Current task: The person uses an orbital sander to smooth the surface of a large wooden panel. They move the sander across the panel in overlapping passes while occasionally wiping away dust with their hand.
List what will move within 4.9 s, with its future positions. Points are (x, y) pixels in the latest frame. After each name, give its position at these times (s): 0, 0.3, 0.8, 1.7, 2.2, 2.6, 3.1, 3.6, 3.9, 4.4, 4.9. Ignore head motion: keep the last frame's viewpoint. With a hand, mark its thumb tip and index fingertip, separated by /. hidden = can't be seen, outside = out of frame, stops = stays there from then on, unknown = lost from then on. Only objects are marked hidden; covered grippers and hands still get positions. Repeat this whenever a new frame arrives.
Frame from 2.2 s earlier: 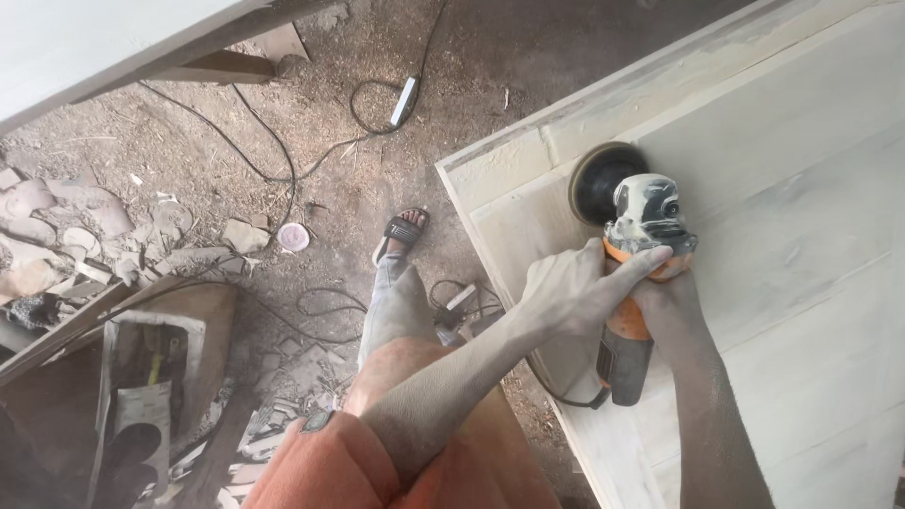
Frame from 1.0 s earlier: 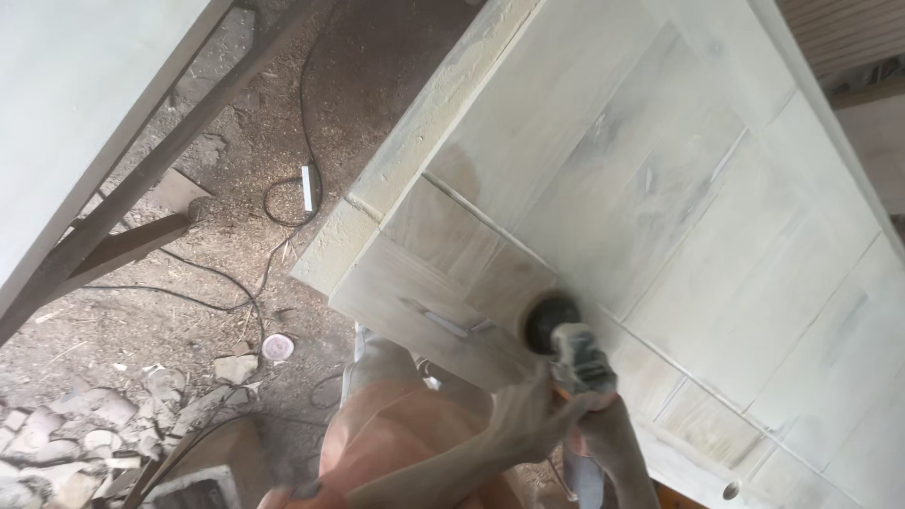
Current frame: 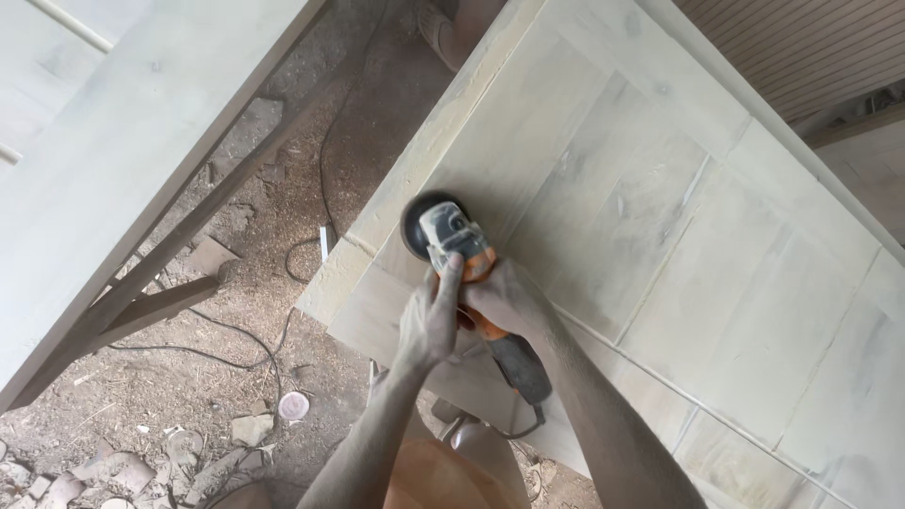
orange and grey electric sander with black disc: (468, 262) (600, 352) (781, 504) (499, 366) (656, 456) (733, 475) (474, 313) (578, 375) (687, 439) outside (621, 448)
left hand: (458, 255)/(465, 273) (605, 363)/(577, 367) outside (497, 378)/(496, 384) (671, 467)/(635, 478) (762, 492)/(725, 482) (462, 305)/(447, 322) (576, 369)/(552, 399) (709, 436)/(671, 441) outside (630, 452)/(600, 444)
right hand: (466, 287)/(472, 284) (591, 379)/(590, 376) (694, 472)/(688, 470) (496, 413)/(504, 400) (635, 486)/(647, 475) (697, 485)/(692, 475) (456, 347)/(456, 337) (577, 437)/(561, 405) (668, 487)/(652, 459) outside (582, 496)/(572, 485)

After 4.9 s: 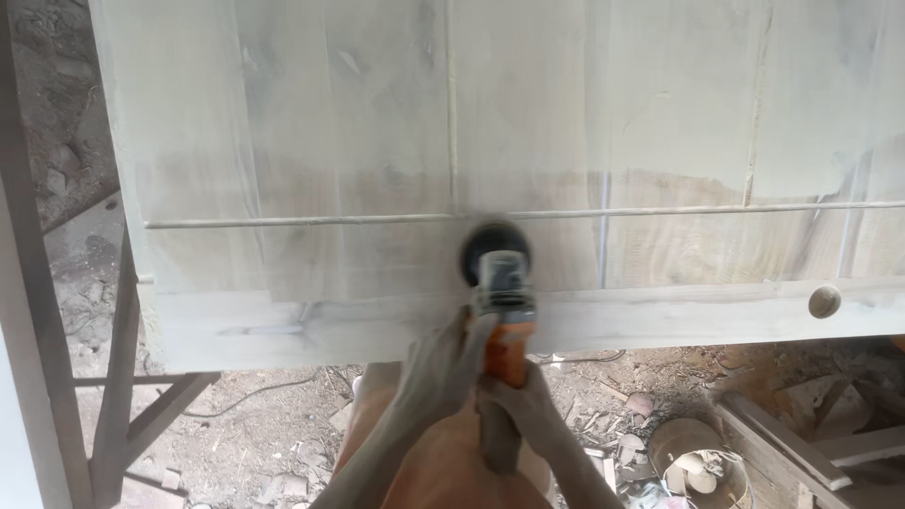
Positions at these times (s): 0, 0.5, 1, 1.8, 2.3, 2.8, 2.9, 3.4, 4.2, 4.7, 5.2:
orange and grey electric sander with black disc: (505, 314) (333, 298) (580, 268) (560, 323) (191, 349) (420, 323) (461, 317) (760, 290) (831, 279) (597, 300) (301, 291)
left hand: (485, 323)/(478, 323) (291, 308)/(341, 326) (574, 263)/(569, 277) (548, 359)/(553, 333) (141, 365)/(226, 363) (394, 336)/(408, 337) (440, 330)/(445, 332) (712, 320)/(687, 303) (655, 293)/(637, 248) (306, 262)/(255, 247) (108, 294)/(97, 282)
right hand: (480, 384)/(481, 374) (339, 375)/(350, 342) (575, 346)/(571, 332) (539, 395)/(532, 383) (180, 414)/(217, 332) (394, 353)/(443, 292) (432, 346)/(481, 289) (730, 313)/(746, 293) (801, 302)/(803, 284) (571, 332)/(599, 280) (289, 327)/(314, 265)

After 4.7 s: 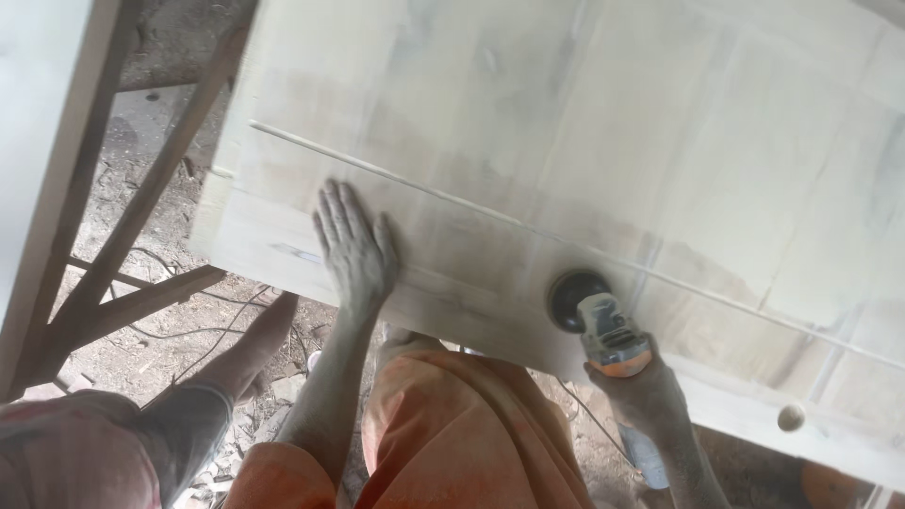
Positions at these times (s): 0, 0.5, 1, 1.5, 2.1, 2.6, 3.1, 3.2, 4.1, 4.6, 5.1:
orange and grey electric sander with black disc: (618, 352) (374, 238) (238, 248) (504, 347) (773, 463) (681, 432) (481, 320) (430, 308) (368, 312) (480, 331) (270, 278)
left hand: (379, 216)/(339, 183) (182, 170)/(171, 155) (297, 358)/(293, 367) (267, 234)/(239, 196) (571, 360)/(569, 311) (524, 380)/(510, 330) (284, 241)/(260, 199) (238, 222)/(219, 193) (357, 321)/(343, 359) (464, 339)/(433, 370) (245, 276)/(267, 299)
right hand: (586, 371)/(623, 335) (352, 265)/(394, 220) (227, 277)/(255, 222) (473, 370)/(512, 332) (741, 465)/(750, 453) (653, 453)/(654, 435) (448, 348)/(497, 312) (405, 337)/(455, 297) (360, 337)/(401, 322) (451, 349)/(474, 343) (233, 315)/(259, 286)

